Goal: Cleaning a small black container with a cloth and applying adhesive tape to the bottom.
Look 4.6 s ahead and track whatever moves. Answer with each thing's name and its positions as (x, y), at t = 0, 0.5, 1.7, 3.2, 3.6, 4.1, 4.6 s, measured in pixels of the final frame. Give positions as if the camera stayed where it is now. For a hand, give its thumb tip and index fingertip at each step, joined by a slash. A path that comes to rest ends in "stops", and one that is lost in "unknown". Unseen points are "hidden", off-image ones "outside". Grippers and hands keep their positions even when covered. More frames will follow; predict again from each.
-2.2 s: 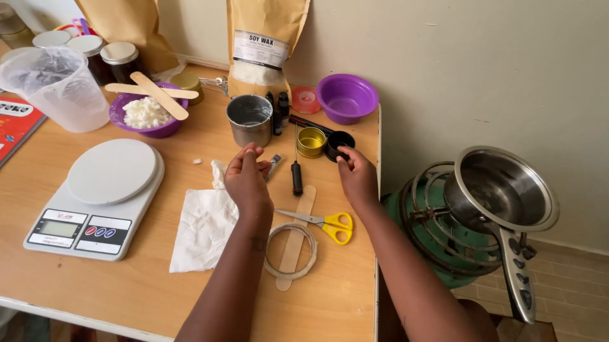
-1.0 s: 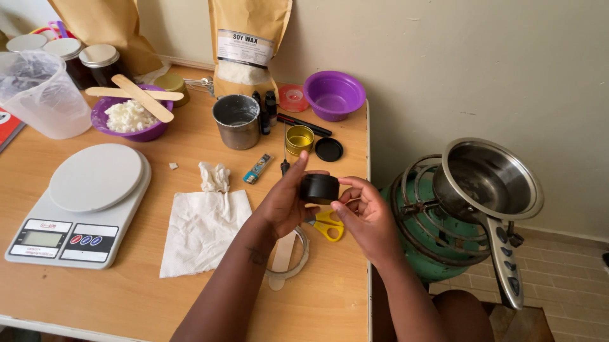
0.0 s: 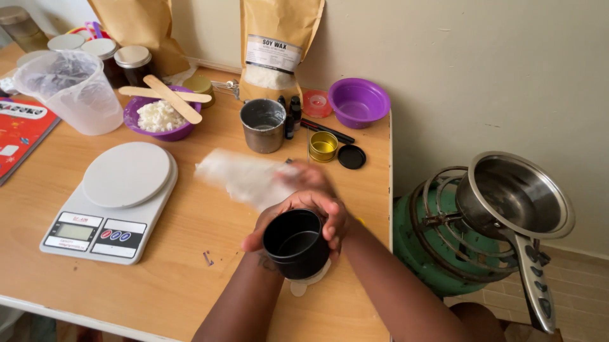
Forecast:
small black tin container: (296, 243) (348, 186) (359, 204) (350, 204) (351, 195) (359, 204) (331, 212)
flat white paper towel: (247, 178) (388, 204) (362, 180) (367, 187) (367, 185) (358, 193) (361, 191)
left hand: (249, 249)/(340, 207) (343, 178)/(348, 165) (348, 194)/(366, 181) (357, 196)/(364, 183) (341, 182)/(358, 174) (343, 197)/(365, 175) (325, 179)/(347, 192)
right hand: (315, 164)/(316, 163) (392, 216)/(404, 173) (385, 184)/(369, 166) (373, 187)/(383, 163) (367, 197)/(379, 170) (379, 184)/(357, 177) (339, 221)/(352, 184)

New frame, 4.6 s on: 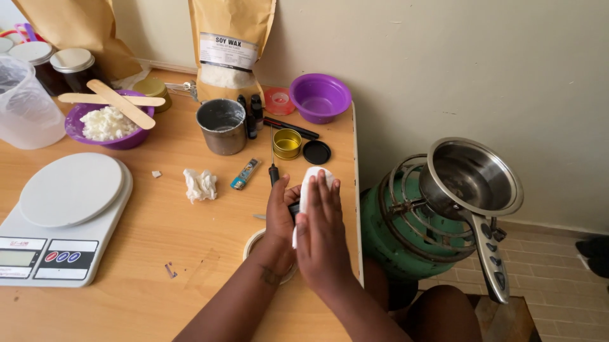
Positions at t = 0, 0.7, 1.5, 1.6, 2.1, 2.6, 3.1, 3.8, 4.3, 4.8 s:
small black tin container: (295, 209) hidden hidden hidden (302, 217) (295, 206) (297, 216) (316, 199) (310, 202) (305, 206)
flat white paper towel: (312, 185) (310, 184) (317, 184) (316, 181) (308, 186) (308, 198) (304, 189) (323, 187) (316, 174) (312, 183)
left hand: (288, 176)/(311, 188) (283, 177)/(296, 196) (290, 186)/(281, 204) (292, 184)/(291, 202) (277, 178)/(299, 193) (273, 173)/(307, 186) (290, 176)/(308, 190) (283, 179)/(302, 184) (299, 192)/(305, 197) (294, 187)/(304, 196)
right hand: (302, 217)/(312, 179) (272, 229)/(291, 190) (255, 236)/(298, 188) (264, 222)/(307, 177) (319, 187)/(310, 162) (310, 207)/(311, 177) (317, 185)/(295, 168) (332, 195)/(331, 167) (289, 207)/(299, 168) (327, 197)/(318, 177)

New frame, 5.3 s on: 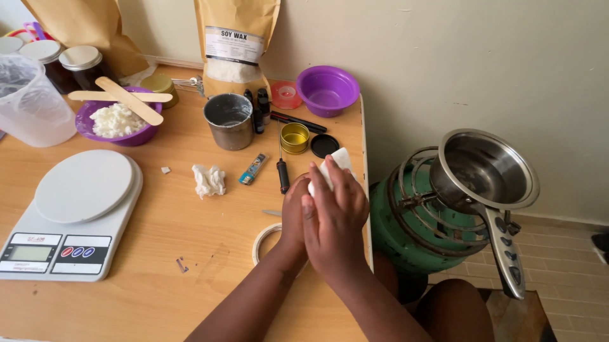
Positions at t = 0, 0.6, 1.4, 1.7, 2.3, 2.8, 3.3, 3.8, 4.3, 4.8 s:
small black tin container: (325, 202) (337, 205) (326, 213) (325, 214) (327, 213) (328, 215) (328, 215) (327, 216) (344, 197) (324, 188)
flat white paper towel: (335, 164) (338, 193) (322, 200) (321, 201) (321, 199) (320, 199) (322, 199) (320, 200) (349, 183) (320, 168)
crumpled white tissue: (209, 181) (209, 181) (198, 170) (194, 166) (200, 159) (229, 150) (237, 151) (243, 146) (251, 151) (251, 151)
left hand: (317, 190)/(323, 196) (276, 159)/(256, 149) (152, 161)/(185, 169) (202, 151)/(203, 170) (201, 151)/(209, 159) (235, 146)/(234, 141) (236, 159)/(227, 150) (242, 159)/(238, 157) (301, 160)/(310, 154) (290, 183)/(301, 179)
right hand: (307, 198)/(311, 166) (318, 213)/(346, 188) (310, 222)/(332, 196) (309, 223)/(334, 193) (310, 224)/(335, 194) (312, 225)/(338, 193) (314, 226)/(339, 193) (313, 225)/(337, 193) (331, 205)/(359, 183) (300, 220)/(292, 183)

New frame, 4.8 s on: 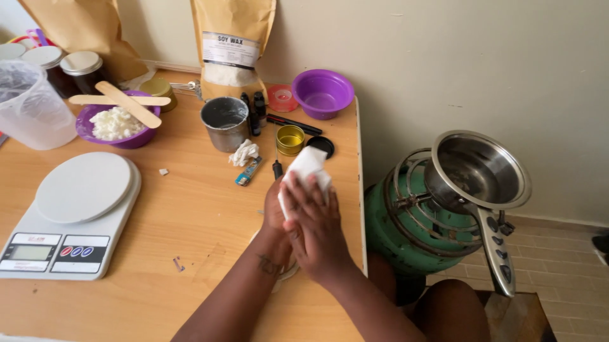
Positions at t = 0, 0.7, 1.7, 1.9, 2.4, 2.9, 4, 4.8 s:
small black tin container: (314, 190) (292, 179) (310, 187) (307, 182) (324, 184) (327, 185) (320, 195) (321, 195)
flat white paper towel: (308, 171) (302, 223) (332, 183) (332, 182) (347, 188) (333, 174) (346, 188) (346, 188)
roll of white adhesive tape: (285, 263) (285, 263) (285, 263) (285, 263) (285, 263) (285, 263) (285, 263) (316, 210)
left hand: (285, 186)/(295, 182) (274, 162)/(283, 166) (313, 207)/(307, 165) (313, 199)/(302, 161) (330, 191)/(317, 174) (274, 156)/(271, 159) (300, 185)/(288, 198) (323, 241)/(318, 242)
right hand: (289, 221)/(282, 186) (311, 215)/(304, 220) (335, 190)/(348, 168) (334, 191)/(351, 166) (321, 206)/(347, 177) (333, 202)/(339, 189) (331, 218)/(318, 189) (342, 233)/(345, 219)

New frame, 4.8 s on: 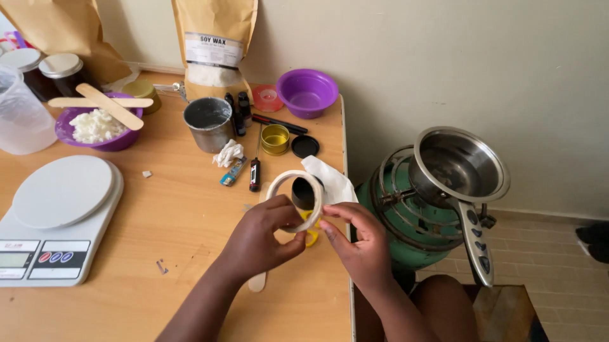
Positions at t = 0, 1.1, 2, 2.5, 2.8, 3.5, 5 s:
roll of white adhesive tape: (295, 200) (286, 213) (310, 212) (313, 221) (315, 224) (315, 229) (309, 231)
left hand: (304, 232)/(298, 233) (303, 227)/(300, 227) (315, 234)/(315, 233) (321, 261)/(317, 256) (321, 267)/(317, 259) (324, 270)/(325, 267) (341, 203)/(339, 207)
right hand: (322, 224)/(324, 210) (320, 226)/(320, 232) (356, 220)/(355, 228) (362, 214)/(362, 222) (368, 203)/(370, 214) (379, 187)/(381, 195) (348, 203)/(349, 210)

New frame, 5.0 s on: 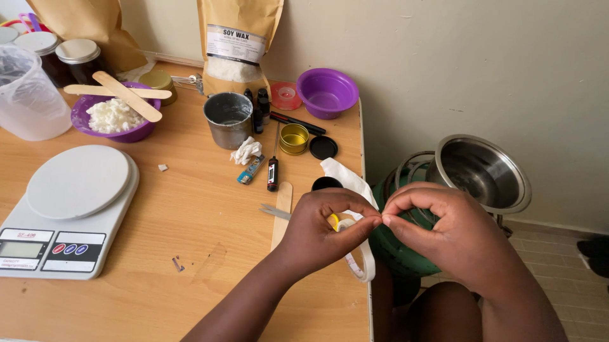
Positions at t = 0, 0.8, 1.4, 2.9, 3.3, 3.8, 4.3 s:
roll of white adhesive tape: (358, 250) (349, 281) (326, 275) (330, 267) (327, 266) (327, 265) (324, 262)
yellow-handled scissors: (314, 219) (276, 211) (342, 258) (389, 264) (385, 258) stops
left hand: (382, 218)/(378, 222) (369, 246)/(364, 250) (356, 228)/(349, 230) (350, 221)/(347, 226) (350, 218)/(345, 223) (356, 226)/(351, 230) (357, 227)/(351, 231)
right hand: (386, 217)/(386, 225) (323, 239)/(324, 233) (342, 253)/(336, 239) (398, 314)/(392, 256) (394, 306)/(386, 258) (390, 304)/(412, 277) (389, 300)/(408, 277)

